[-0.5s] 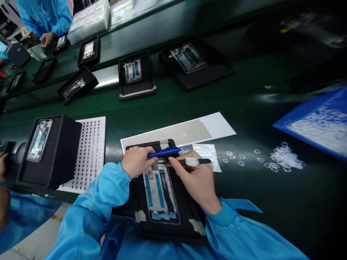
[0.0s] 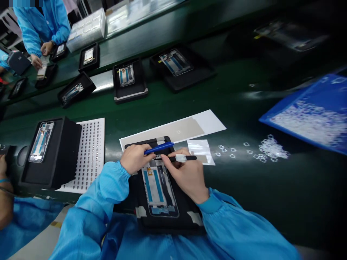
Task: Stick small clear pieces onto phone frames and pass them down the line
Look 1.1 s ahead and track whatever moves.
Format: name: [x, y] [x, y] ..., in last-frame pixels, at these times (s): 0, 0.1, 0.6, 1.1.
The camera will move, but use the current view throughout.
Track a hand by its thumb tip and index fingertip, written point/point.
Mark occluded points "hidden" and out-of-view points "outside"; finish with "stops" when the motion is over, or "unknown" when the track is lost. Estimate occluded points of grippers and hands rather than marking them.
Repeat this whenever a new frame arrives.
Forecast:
black tray with taped corners holding a phone frame: [162, 186] [162, 186] [154, 184] [105, 102]
blue plastic pry tool: [158, 149] [155, 152] [123, 217] [77, 112]
black tweezers with white tape: [179, 158] [190, 158] [198, 179] hidden
left hand: [154, 155]/[151, 155] [149, 157]/[148, 155] [129, 205]/[120, 181] [91, 113]/[89, 111]
right hand: [165, 155]/[171, 159] [172, 155]/[178, 159] [186, 169]/[178, 168] unknown

